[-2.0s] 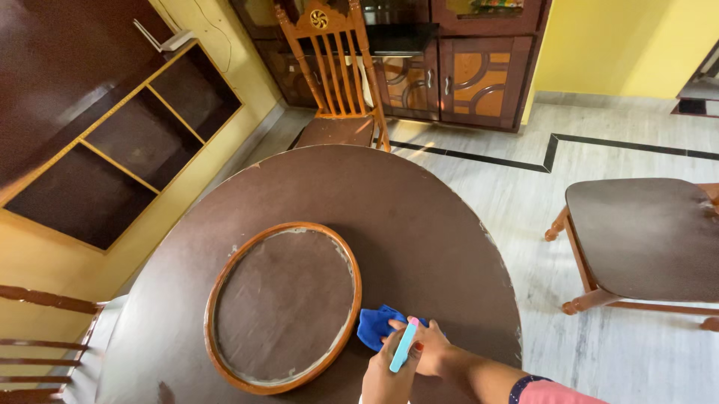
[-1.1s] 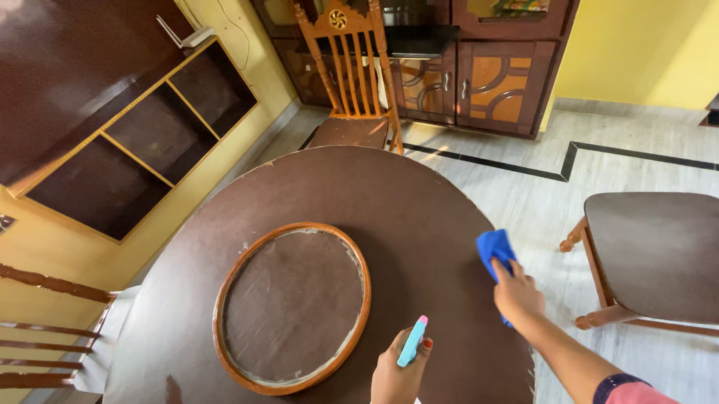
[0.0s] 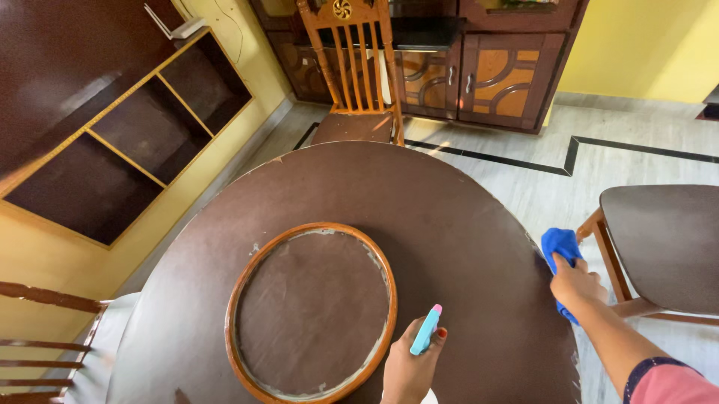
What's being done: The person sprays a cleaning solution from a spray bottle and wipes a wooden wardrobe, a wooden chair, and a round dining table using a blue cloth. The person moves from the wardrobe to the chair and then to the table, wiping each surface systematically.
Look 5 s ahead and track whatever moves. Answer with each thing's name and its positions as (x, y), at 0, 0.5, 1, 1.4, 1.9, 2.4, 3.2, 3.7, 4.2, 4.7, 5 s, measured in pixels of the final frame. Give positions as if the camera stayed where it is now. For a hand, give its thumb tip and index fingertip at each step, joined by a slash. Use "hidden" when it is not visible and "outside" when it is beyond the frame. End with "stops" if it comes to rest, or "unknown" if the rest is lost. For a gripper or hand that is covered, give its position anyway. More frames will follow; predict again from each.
blue cloth: (563, 260) (438, 310) (448, 276) (503, 236) (524, 229) (449, 236) (467, 215) (462, 195) (424, 258) (426, 254) (435, 242)
white spray bottle with turquoise nozzle: (421, 353) (421, 358) (435, 344) (457, 314) (473, 289) (448, 290) (431, 293) (429, 298) (422, 295) (423, 288) (437, 275)
left hand: (445, 331)/(435, 322) (445, 341)/(435, 327) (457, 327)/(440, 312) (469, 300)/(462, 288) (488, 271)/(473, 266) (460, 271)/(449, 265) (444, 268)/(435, 271) (442, 272)/(433, 278) (432, 266)/(426, 272) (434, 265)/(428, 267) (447, 251)/(436, 251)
right hand: (559, 277)/(554, 251) (414, 355)/(406, 324) (428, 319)/(420, 285) (477, 269)/(472, 241) (508, 259)/(509, 232) (448, 254)/(434, 236) (460, 234)/(446, 220) (475, 210)/(460, 195) (419, 286)/(402, 269) (423, 284)/(403, 267) (437, 265)/(415, 253)

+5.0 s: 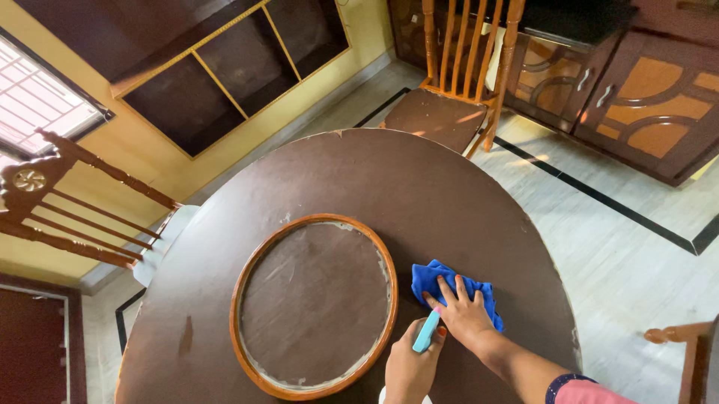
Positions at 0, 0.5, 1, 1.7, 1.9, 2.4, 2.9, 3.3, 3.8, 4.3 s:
blue cloth: (454, 293) (526, 249) (519, 219) (450, 279) (458, 264) (521, 231) (451, 249) (435, 265) (484, 198) (466, 173)
white spray bottle with turquoise nozzle: (420, 352) (447, 324) (436, 298) (449, 296) (448, 298) (437, 302) (442, 300) (438, 286) (444, 268) (438, 227)
left hand: (442, 333)/(434, 322) (465, 291)/(455, 289) (439, 257)/(423, 251) (463, 265)/(450, 246) (458, 265)/(446, 246) (449, 267)/(437, 253) (455, 263)/(442, 248) (446, 252)/(433, 240) (452, 232)/(438, 227) (443, 193)/(430, 188)
right hand: (445, 319)/(427, 295) (522, 270)/(500, 247) (536, 244)/(515, 223) (442, 309)/(431, 295) (447, 284)/(436, 274) (530, 243)/(501, 231) (464, 263)/(446, 246) (437, 300)/(426, 286) (492, 215)/(467, 209) (478, 183)/(462, 176)

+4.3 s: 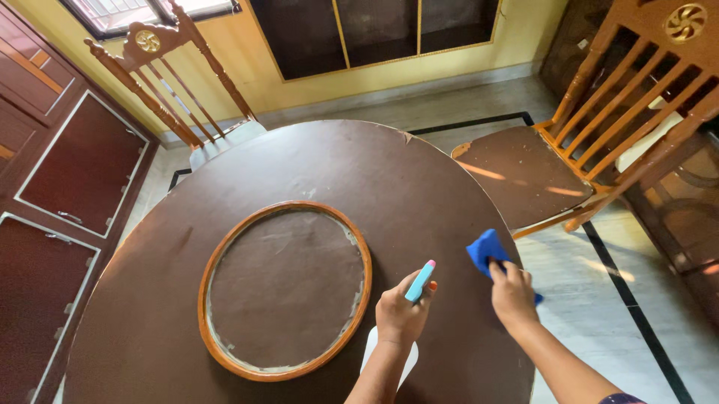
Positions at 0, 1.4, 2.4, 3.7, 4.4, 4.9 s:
blue cloth: (495, 260) (508, 286) (415, 272) (417, 246) (468, 192) (420, 271)
white spray bottle with turquoise nozzle: (404, 314) (395, 326) (396, 305) (405, 262) (410, 269) (399, 278)
left hand: (433, 285)/(426, 269) (421, 297)/(411, 278) (420, 275)/(411, 256) (418, 223)/(402, 217) (429, 232)/(416, 226) (413, 245)/(402, 229)
right hand: (500, 279)/(490, 260) (519, 321)/(501, 287) (406, 304)/(390, 289) (416, 268)/(400, 264) (476, 207)/(457, 189) (410, 301)/(398, 288)

